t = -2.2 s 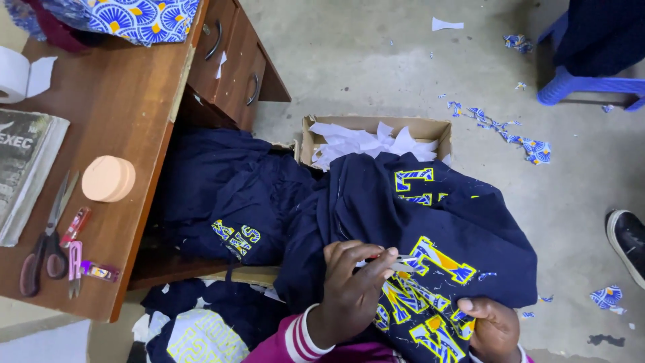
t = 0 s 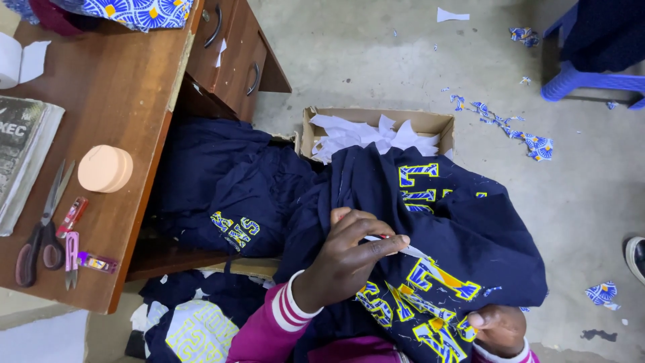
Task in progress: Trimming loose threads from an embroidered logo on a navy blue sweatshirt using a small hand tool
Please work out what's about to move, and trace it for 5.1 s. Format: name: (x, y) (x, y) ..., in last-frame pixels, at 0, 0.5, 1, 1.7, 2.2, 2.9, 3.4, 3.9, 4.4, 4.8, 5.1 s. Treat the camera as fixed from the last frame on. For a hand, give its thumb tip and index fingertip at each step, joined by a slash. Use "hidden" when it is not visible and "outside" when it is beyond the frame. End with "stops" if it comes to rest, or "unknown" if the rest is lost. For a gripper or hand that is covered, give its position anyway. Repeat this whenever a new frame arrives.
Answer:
small red-handled thread snips: (399, 245) (401, 246) (400, 248) (406, 250) (398, 255) (403, 260) (400, 256) (401, 259) (406, 263) (398, 260) (397, 258)
left hand: (383, 239)/(406, 243) (391, 244)/(410, 242) (391, 245)/(409, 246) (397, 250)/(414, 242) (393, 261)/(403, 248) (394, 259)/(412, 252) (392, 255)/(407, 246) (385, 256)/(405, 254) (381, 261)/(410, 260) (394, 261)/(404, 251) (389, 260)/(404, 250)

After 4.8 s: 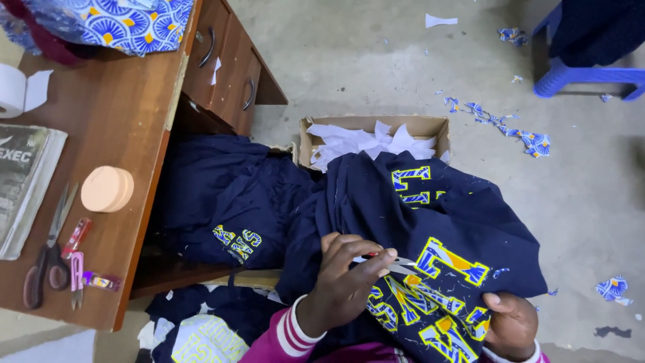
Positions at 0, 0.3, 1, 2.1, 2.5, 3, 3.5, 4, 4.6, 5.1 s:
small red-handled thread snips: (388, 262) (388, 260) (392, 252) (394, 267) (390, 264) (396, 261) (397, 257) (397, 259) (404, 265) (405, 261)
left hand: (385, 263)/(393, 252) (380, 262)/(393, 252) (390, 259)/(396, 244) (387, 270)/(400, 258) (380, 260)/(400, 267) (386, 251)/(406, 263) (386, 241)/(405, 259) (386, 254)/(405, 254) (388, 261)/(412, 260) (397, 263)/(409, 256)
right hand: (488, 292)/(463, 257) (487, 294)/(464, 260) (483, 300)/(450, 263) (482, 279)/(453, 253) (473, 281)/(446, 259) (476, 280)/(454, 255) (477, 278)/(450, 257) (480, 277)/(458, 253) (477, 271)/(462, 261) (484, 279)/(480, 270)

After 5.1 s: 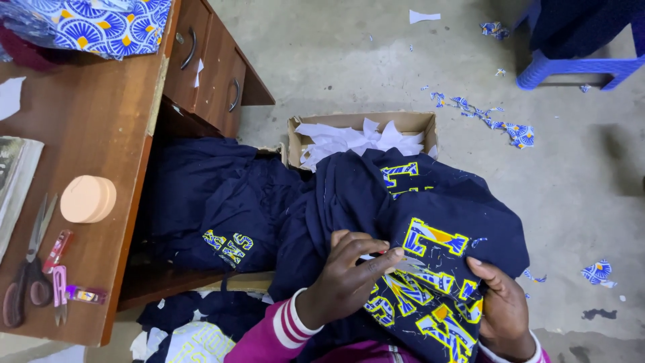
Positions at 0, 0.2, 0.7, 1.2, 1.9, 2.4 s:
left hand: (386, 262)/(398, 254) (373, 257)/(394, 255) (375, 259)/(397, 256) (379, 265)/(390, 251) (380, 263)/(397, 257) (387, 268)/(402, 259)
right hand: (473, 272)/(470, 263) (471, 266)/(466, 259) (478, 277)/(471, 267) (480, 282)/(474, 269) (475, 283)/(469, 272) (475, 287)/(470, 275)

